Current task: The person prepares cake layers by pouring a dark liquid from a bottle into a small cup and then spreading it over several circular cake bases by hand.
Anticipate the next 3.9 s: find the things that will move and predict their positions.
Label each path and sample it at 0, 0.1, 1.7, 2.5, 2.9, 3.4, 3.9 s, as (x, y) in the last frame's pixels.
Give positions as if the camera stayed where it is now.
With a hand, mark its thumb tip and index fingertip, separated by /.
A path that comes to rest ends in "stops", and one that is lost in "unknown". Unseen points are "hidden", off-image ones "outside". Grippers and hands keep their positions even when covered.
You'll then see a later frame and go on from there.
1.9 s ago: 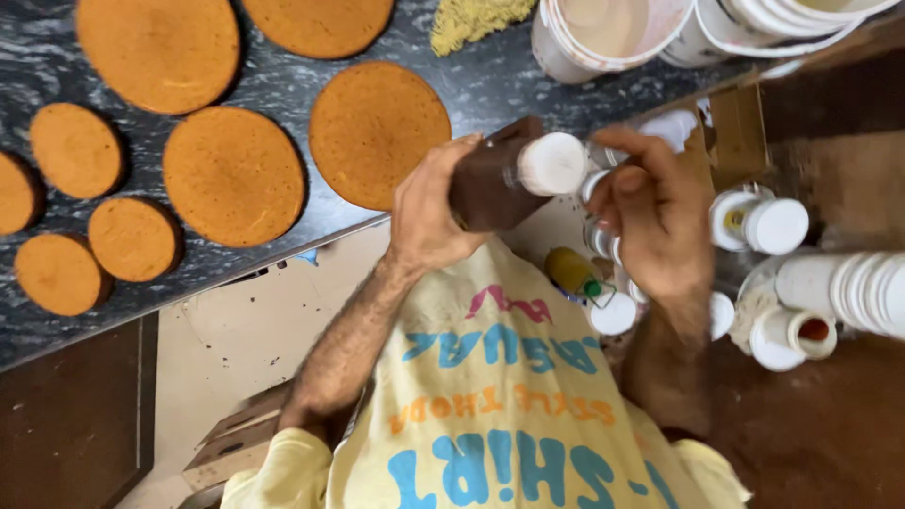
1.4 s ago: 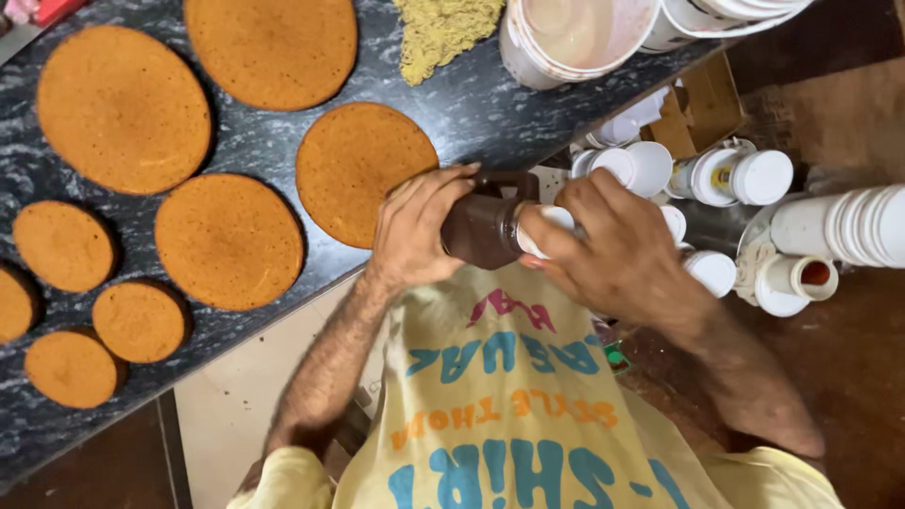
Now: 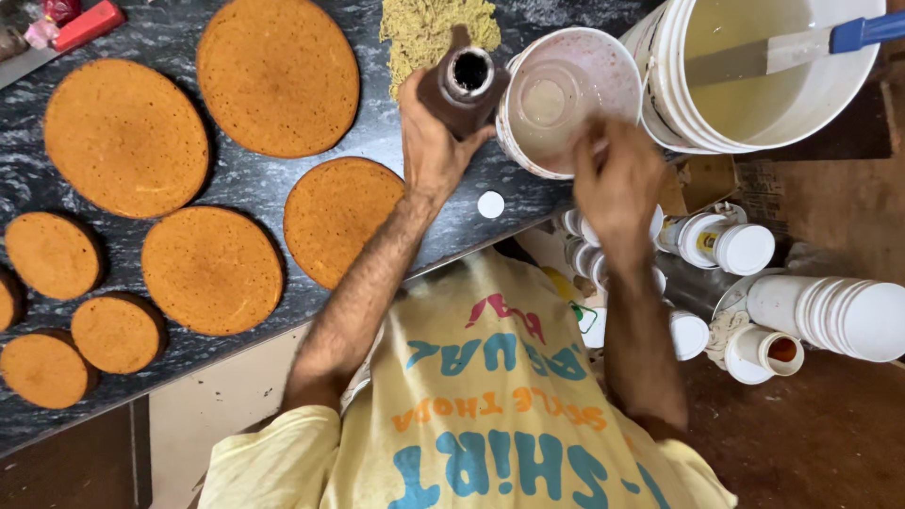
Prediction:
dark brown syrup bottle: (461, 93) (458, 109) (438, 66) (423, 69) (407, 67) (406, 73) (420, 72)
small clear plastic cup: (549, 99) (549, 99) (540, 91) (524, 94) stops
left hand: (493, 132)/(422, 70) (486, 153)/(415, 83) (332, 7)/(340, 13) (311, 26)/(338, 22) (310, 20)/(324, 17) (322, 34)/(327, 33) (342, 32)/(358, 28)
right hand: (566, 148)/(576, 136) (568, 116)/(593, 87) (565, 91)/(574, 100) (557, 84)/(547, 91) stops

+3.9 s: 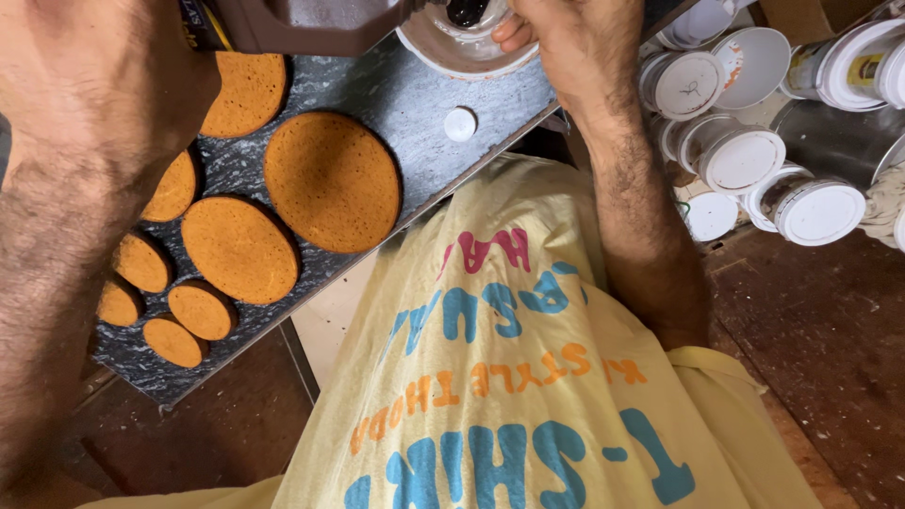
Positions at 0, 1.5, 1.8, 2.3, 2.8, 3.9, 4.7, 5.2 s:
dark brown syrup bottle: (304, 24) outside (360, 3) (320, 28) (267, 15) (320, 18) (257, 25) (256, 9)
white bottle cap: (460, 123) (460, 123) (460, 123) (460, 123) (460, 123) (460, 123) outside outside
small clear plastic cup: (468, 14) outside outside outside outside outside outside outside
left hand: (143, 14)/(153, 3) (319, 63)/outside (371, 45)/outside (353, 50)/outside (312, 56)/(263, 20) (391, 111)/(323, 103) (326, 34)/outside outside

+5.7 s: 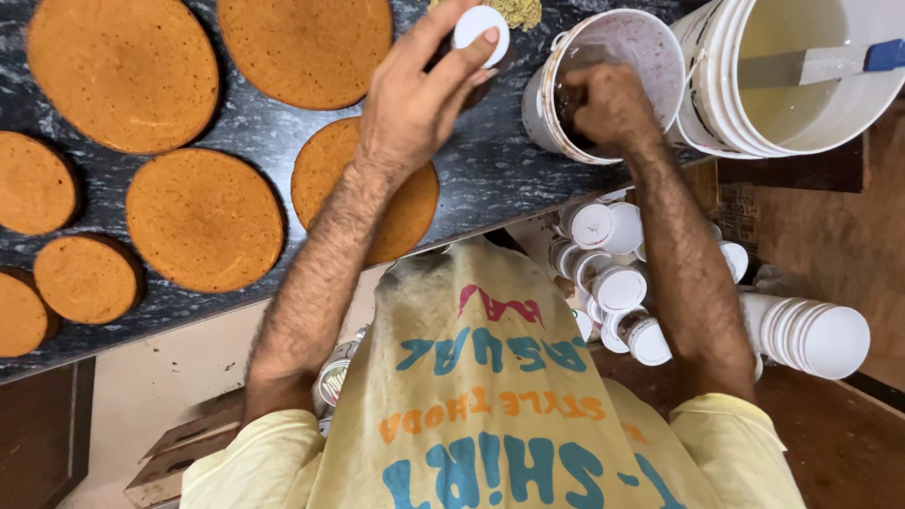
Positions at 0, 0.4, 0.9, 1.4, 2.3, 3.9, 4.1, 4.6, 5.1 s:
pile of yellow cake crumbs: (512, 11) (512, 11) (512, 11) (512, 11) (512, 11) (512, 11) (512, 11) outside outside
left hand: (494, 84)/(492, 36) (506, 67)/(492, 41) (486, 90)/(464, 11) (491, 82)/(425, 3) outside outside (448, 72)/(417, 30) outside outside
right hand: (586, 106)/(564, 82) (582, 74)/(571, 54) (593, 99)/(583, 76) (593, 102)/(568, 73) (620, 35)/(629, 1) (610, 70)/(594, 41) (585, 38)/(573, 9) (590, 38)/(573, 12) (612, 43)/(598, 12)

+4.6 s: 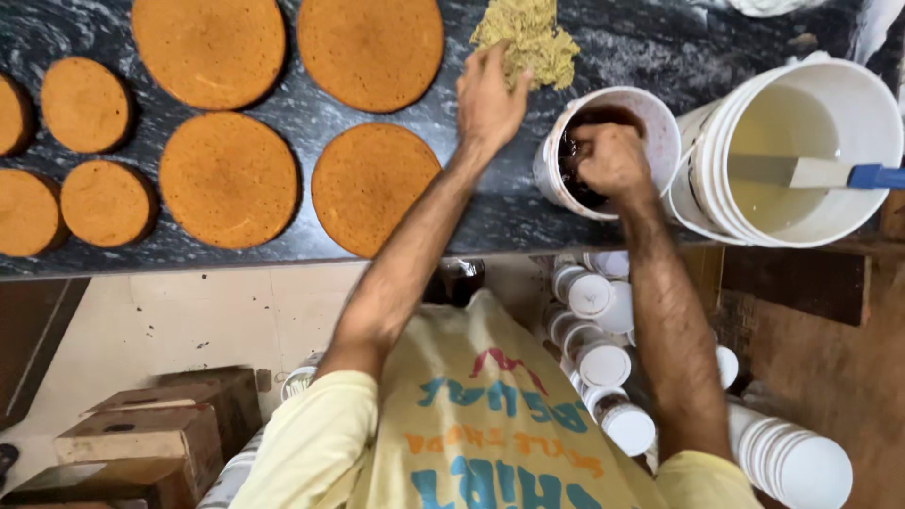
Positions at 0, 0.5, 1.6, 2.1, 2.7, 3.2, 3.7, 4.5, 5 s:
large round cake base: (376, 188) (376, 188) (390, 182) (404, 176) (416, 171) (416, 171) (402, 177) (397, 185) (397, 185)
pile of yellow cake crumbs: (526, 40) (635, 71) (601, 67) stops
left hand: (530, 67)/(504, 37) (595, 69)/(595, 41) (484, 228)/(447, 167) (370, 187)/(343, 185) (312, 192)/(264, 193) (370, 227)/(302, 200) (420, 245)/(350, 180) unknown
right hand: (585, 160)/(573, 136) (602, 167)/(594, 140) (597, 154)/(584, 131) (593, 125)/(572, 101) (595, 146)/(580, 123) (591, 157)/(573, 137) (584, 139)/(576, 116) (584, 156)/(566, 128) (583, 166)/(575, 144)

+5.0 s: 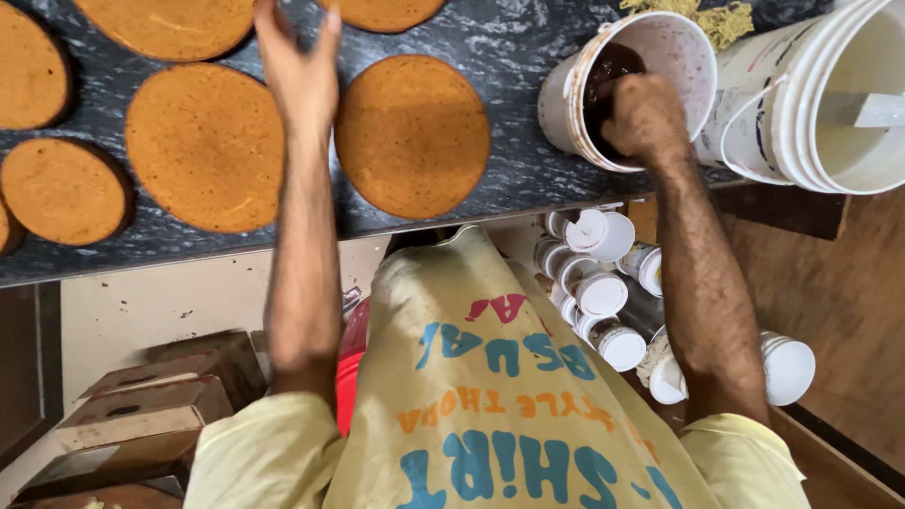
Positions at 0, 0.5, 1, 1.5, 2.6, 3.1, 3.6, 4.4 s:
small clear plastic cup: hidden hidden (678, 63) (814, 44) (615, 85) (615, 84) (726, 62) (601, 108)
large round cake base: (412, 137) (410, 135) (390, 114) (394, 111) (399, 116) (398, 118) stops
right hand: (618, 115)/(610, 88) (619, 87)/(611, 57) (687, 84)/(680, 55) (872, 63)/outside (617, 89)/(601, 64) (651, 84)/(628, 63) (769, 82)/(786, 53) (608, 111)/(592, 87)

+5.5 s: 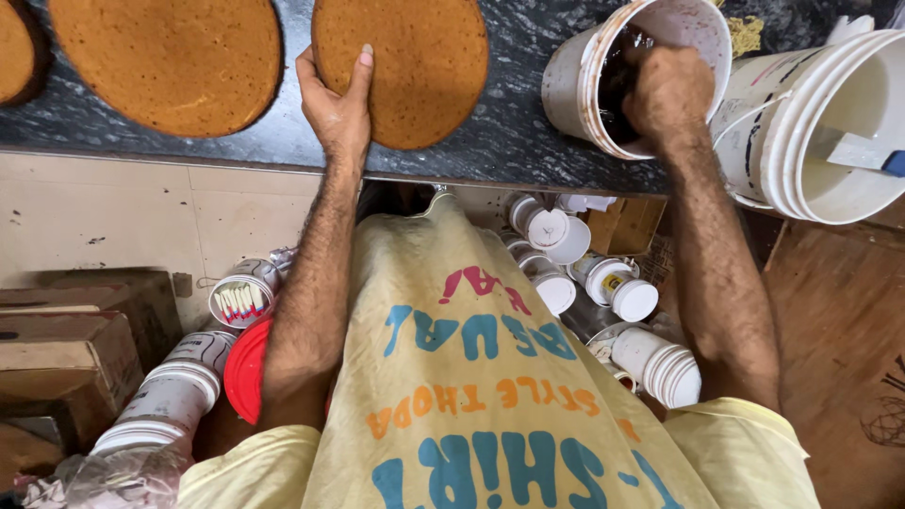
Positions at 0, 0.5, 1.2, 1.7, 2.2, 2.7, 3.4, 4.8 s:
small clear plastic cup: (632, 59) (619, 81) (677, 48) (636, 5) (645, 15) (639, 30) (641, 17) (535, 18)
large round cake base: (400, 59) (399, 56) (395, 43) (407, 36) (407, 51) (415, 47) (410, 58) (418, 61)
left hand: (366, 53)/(331, 42) (364, 53)/(329, 43) (426, 108)/(350, 34) (431, 125)/(362, 54) (491, 82)/outside (450, 85)/(400, 15) (458, 95)/(394, 5) (479, 161)/(419, 55)
right hand: (639, 82)/(631, 49) (641, 96)/(616, 64) (701, 61)/(713, 60) (661, 26)/(682, 5) (655, 49)/(647, 21) (689, 44)/(670, 8) (676, 35)/outside (575, 6)/outside

